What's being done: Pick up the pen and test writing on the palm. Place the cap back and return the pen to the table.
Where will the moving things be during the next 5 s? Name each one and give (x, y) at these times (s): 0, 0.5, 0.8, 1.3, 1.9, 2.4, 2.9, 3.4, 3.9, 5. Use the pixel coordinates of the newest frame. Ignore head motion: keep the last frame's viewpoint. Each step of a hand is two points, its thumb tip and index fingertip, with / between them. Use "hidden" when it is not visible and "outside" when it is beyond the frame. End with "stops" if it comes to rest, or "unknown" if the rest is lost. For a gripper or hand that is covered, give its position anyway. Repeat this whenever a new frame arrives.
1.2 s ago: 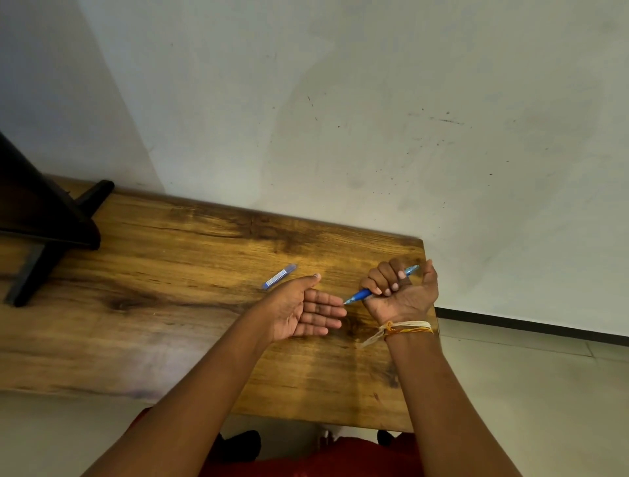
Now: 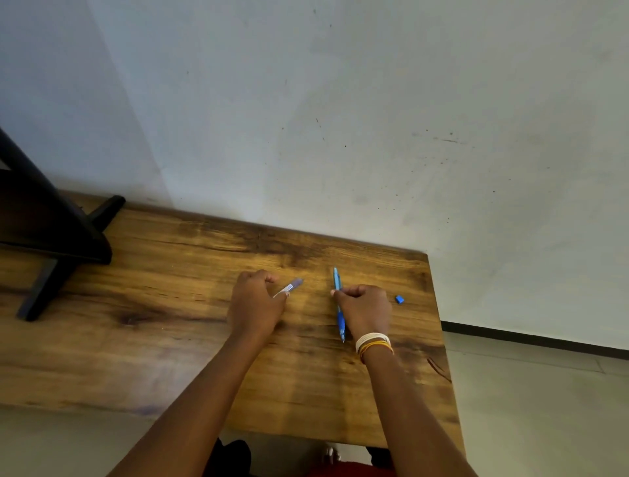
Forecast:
small translucent lead case with white label: (287, 289) (297, 285) (313, 283) (312, 282) (313, 276) (320, 282) (319, 284) (311, 281) stops
small blue cap: (399, 299) (399, 299) (399, 299) (399, 299) (399, 299) (395, 297) (367, 289) (336, 280) (334, 278) (331, 278)
left hand: (285, 291)/(279, 282) (294, 290)/(293, 287) (308, 289)/(307, 284) (309, 291)/(308, 281) (313, 280)/(319, 280) (321, 284)/(326, 286) (319, 285)/(322, 286) (309, 281)/(313, 283) stops
right hand: (333, 288)/(338, 293) (343, 278)/(343, 280) (329, 274)/(326, 274) (327, 274)/(327, 269) (326, 275)/(329, 266) (385, 295)/(392, 288) (371, 290)/(373, 285) (336, 282)/(339, 271) (335, 279)/(337, 272) (332, 275)/(332, 276)

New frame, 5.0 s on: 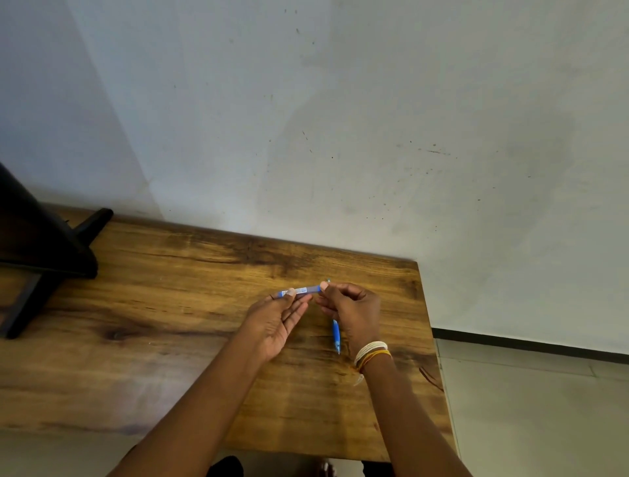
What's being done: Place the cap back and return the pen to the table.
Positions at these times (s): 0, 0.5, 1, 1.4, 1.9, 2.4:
blue mechanical pencil: (335, 322) (335, 322) (335, 322) (335, 316) (324, 313) (324, 313)
small translucent lead case with white label: (300, 291) (296, 290) (306, 310) (304, 310) stops
small blue cap: (320, 288) (315, 284) (306, 291) stops
left hand: (297, 294)/(301, 292) (293, 293)/(299, 291) (304, 317)/(304, 321) (303, 311)/(301, 320) (295, 311)/(294, 322) (290, 305)/(289, 310)
right hand: (322, 284)/(322, 286) (318, 291)/(316, 281) (343, 296)/(339, 296) (333, 312)/(337, 318) (321, 308)/(325, 314) (329, 301)/(327, 321)

